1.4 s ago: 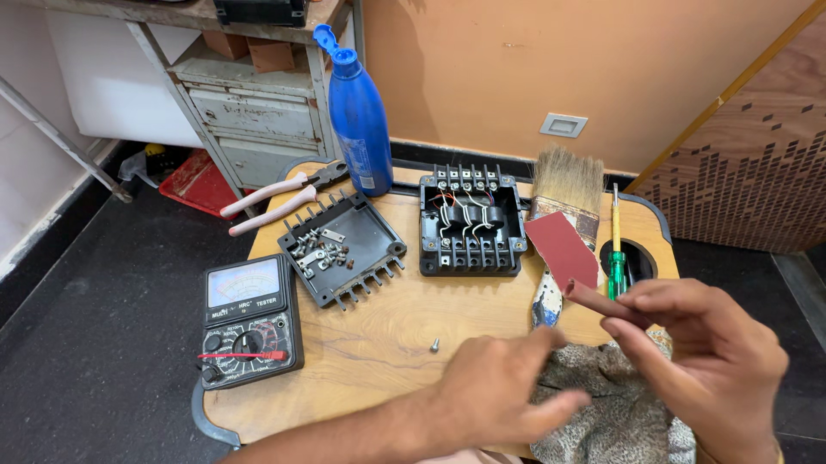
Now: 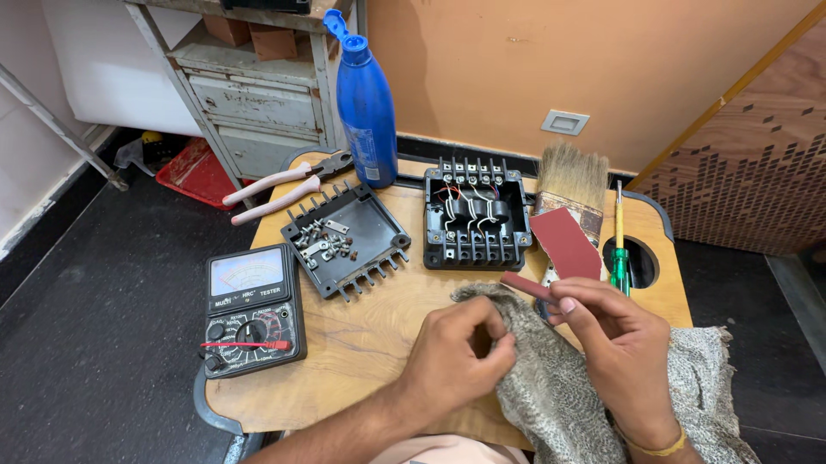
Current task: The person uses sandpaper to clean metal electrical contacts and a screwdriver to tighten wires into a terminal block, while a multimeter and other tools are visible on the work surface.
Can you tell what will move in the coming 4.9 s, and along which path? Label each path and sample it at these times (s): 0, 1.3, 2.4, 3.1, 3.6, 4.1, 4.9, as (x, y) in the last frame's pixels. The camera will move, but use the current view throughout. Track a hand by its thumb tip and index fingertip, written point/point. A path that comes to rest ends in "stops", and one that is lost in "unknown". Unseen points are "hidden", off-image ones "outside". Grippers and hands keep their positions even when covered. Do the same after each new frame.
rolled red sandpaper piece: (529, 286) (593, 283) (592, 293) (568, 312) (534, 306) (532, 303) (512, 296)
grey patterned cloth rag: (581, 387) (565, 371) (579, 380) (634, 400) stops
small metal contact strip: hidden hidden hidden (504, 312) (521, 327) (537, 328) (567, 327)
left hand: (508, 341)/(493, 340) (521, 309)/(503, 309) (581, 362)/(563, 369) (467, 260)/(511, 236) (450, 271)/(507, 225) (490, 290)/(499, 253) (497, 302)/(511, 274)
right hand: (565, 306)/(557, 288) (623, 315)/(617, 298) (628, 319)/(619, 305) (596, 336)/(593, 321) (522, 342)/(535, 326) (549, 327)/(554, 313) (579, 315)/(581, 315)

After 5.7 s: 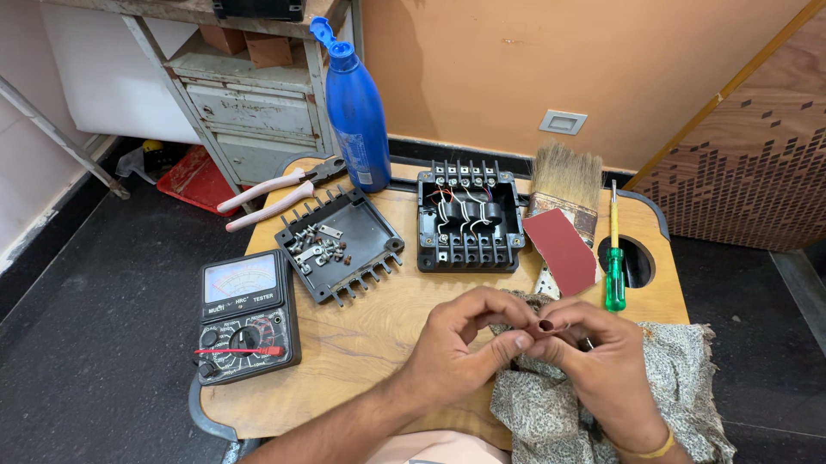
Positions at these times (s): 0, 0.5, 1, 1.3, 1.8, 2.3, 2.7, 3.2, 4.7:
rolled red sandpaper piece: (543, 326) (529, 313) (519, 307) (522, 310) (498, 301) (515, 306) stops
left hand: (526, 340)/(530, 323) (517, 329)/(505, 313) (508, 318)/(503, 291) (511, 319)/(501, 299) (495, 314)/(492, 311) (493, 335)/(504, 316) (492, 338)/(501, 314) (498, 335)/(503, 315) (491, 339)/(500, 315)
right hand: (529, 343)/(539, 327) (538, 329)/(542, 317) (538, 325)/(551, 299) (542, 326)/(550, 311) (530, 329)/(535, 318) (524, 335)/(535, 329) (535, 328)/(547, 320) (521, 325)/(531, 317) (522, 323)/(525, 313)

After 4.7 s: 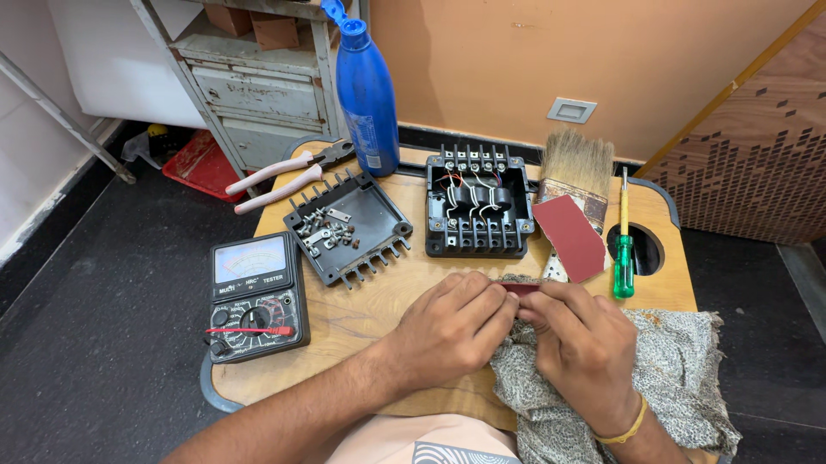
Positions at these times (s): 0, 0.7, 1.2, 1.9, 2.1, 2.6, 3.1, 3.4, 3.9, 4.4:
rolled red sandpaper piece: (520, 290) (518, 293) (521, 291) (512, 302) (511, 305) (519, 300) (521, 304) (532, 274) (564, 253) (574, 255)
left hand: (496, 323)/(506, 298) (496, 324)/(504, 301) (494, 321)/(500, 301) (488, 314)/(492, 298) (497, 319)/(494, 304) (500, 306)/(502, 293) (515, 315)/(511, 297) (512, 301)/(503, 261) (565, 333)/(557, 324) (563, 324)/(559, 303)
right hand: (528, 308)/(531, 297) (523, 308)/(523, 299) (533, 304)/(529, 291) (522, 311)/(523, 295) (525, 312)/(526, 300) (525, 309)/(532, 293) (532, 306)/(538, 298) (550, 300)/(541, 296) (584, 273)/(568, 289) (589, 272)/(575, 297)

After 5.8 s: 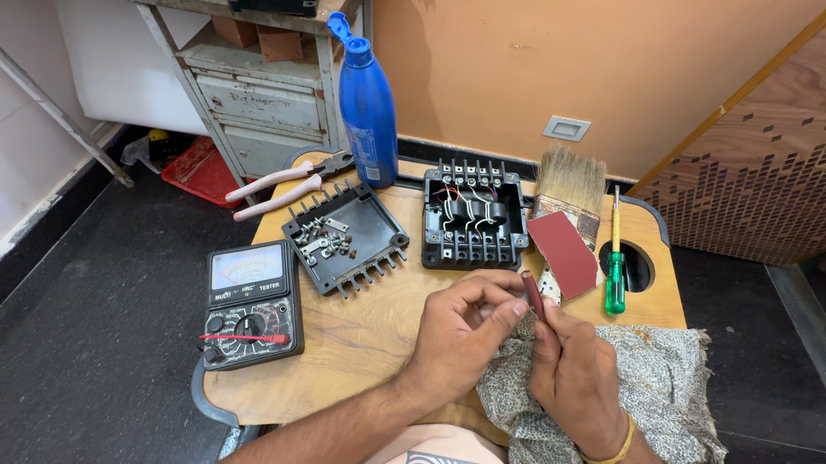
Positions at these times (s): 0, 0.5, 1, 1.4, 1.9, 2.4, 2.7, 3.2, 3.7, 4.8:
rolled red sandpaper piece: (534, 298) (534, 294) (528, 300) (536, 276) (548, 273) (539, 288) (543, 280) (533, 302) (544, 294) (551, 281)
left hand: (517, 308)/(521, 310) (521, 303)/(522, 302) (510, 292)/(514, 291) (519, 304)/(525, 304) (524, 308)/(526, 315) (524, 304)/(530, 311) (525, 305)/(531, 305) (518, 300)/(528, 303) (513, 302)/(522, 305) (524, 312)/(533, 309)
right hand: (538, 326)/(550, 310) (536, 320)/(549, 300) (532, 326)/(541, 302) (537, 317)/(550, 291) (540, 312)/(552, 292) (539, 315)/(548, 300) (538, 314)/(548, 294) (537, 325)/(546, 306) (547, 329)/(552, 310) (544, 322)/(557, 298)

